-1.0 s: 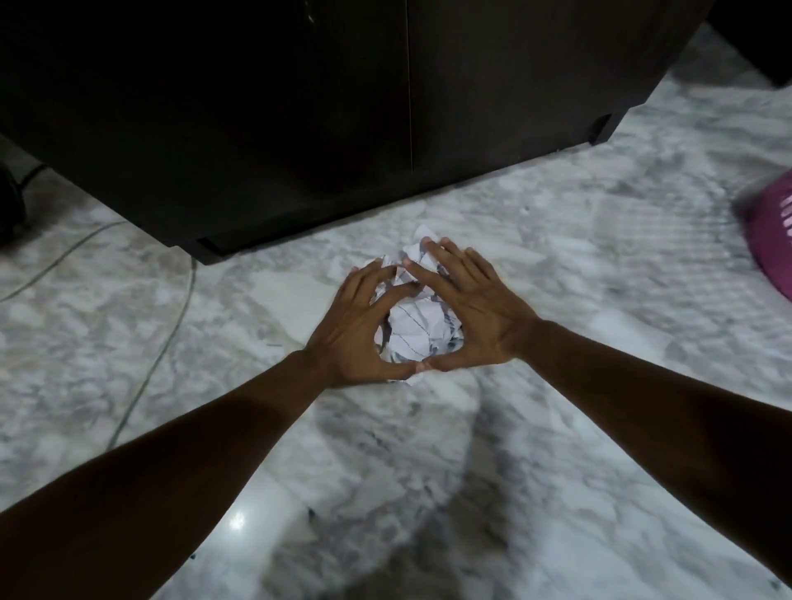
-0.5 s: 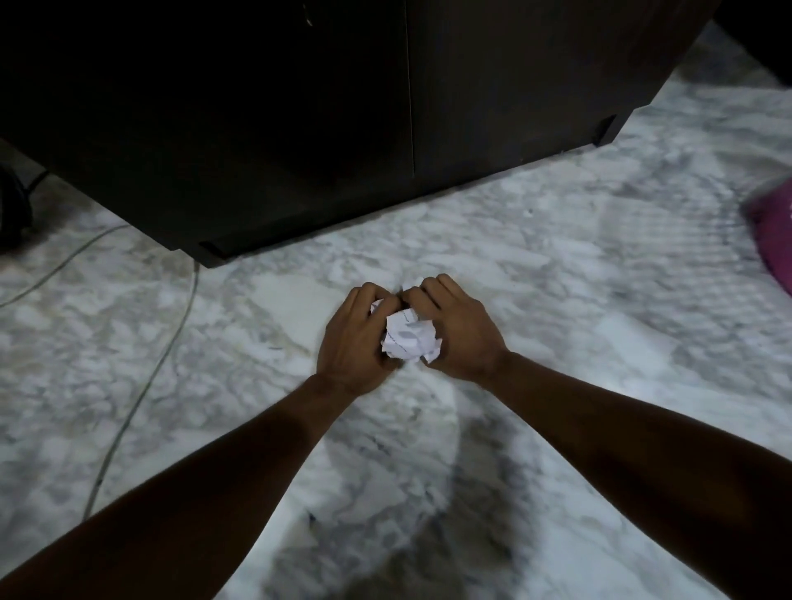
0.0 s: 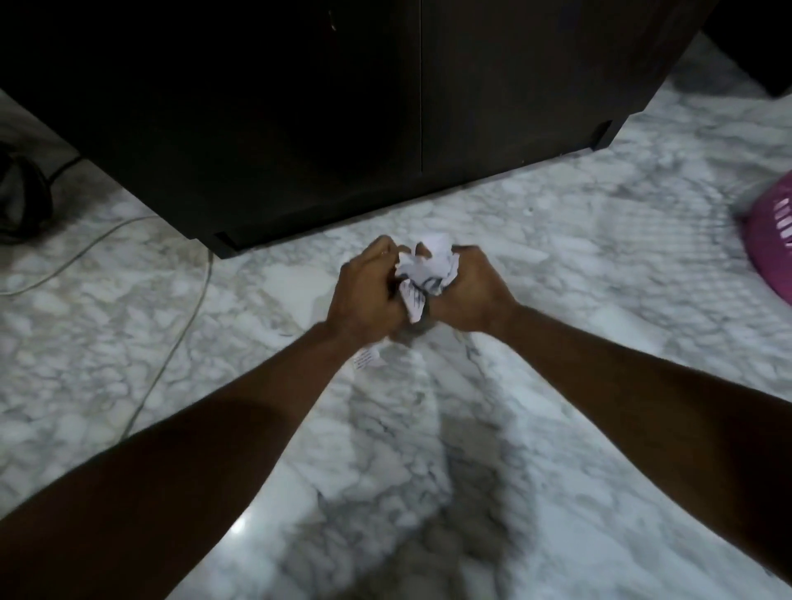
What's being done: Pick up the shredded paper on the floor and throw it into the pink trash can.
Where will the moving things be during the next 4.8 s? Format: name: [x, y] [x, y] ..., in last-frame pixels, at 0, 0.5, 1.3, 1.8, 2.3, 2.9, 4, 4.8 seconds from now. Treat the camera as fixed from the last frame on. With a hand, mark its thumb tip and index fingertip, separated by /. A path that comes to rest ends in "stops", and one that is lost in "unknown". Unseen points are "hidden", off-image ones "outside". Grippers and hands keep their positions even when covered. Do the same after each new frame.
large bunch of white paper scraps: [431, 270] [450, 222] [466, 307] [552, 303] [625, 307] [785, 329] hidden hidden
small bunch of white paper scraps: [403, 287] [383, 276] [347, 363] [455, 364] [486, 313] [549, 333] outside hidden
left hand: [412, 278]/[407, 276] [390, 272]/[387, 266] [360, 365]/[344, 368] [472, 366]/[453, 356] [495, 323]/[485, 325] [581, 343]/[550, 343] outside outside
right hand: [415, 282]/[426, 288] [429, 259]/[434, 241] [457, 345]/[452, 331] [525, 339]/[536, 346] [592, 343]/[601, 345] [718, 368]/[732, 359] unknown

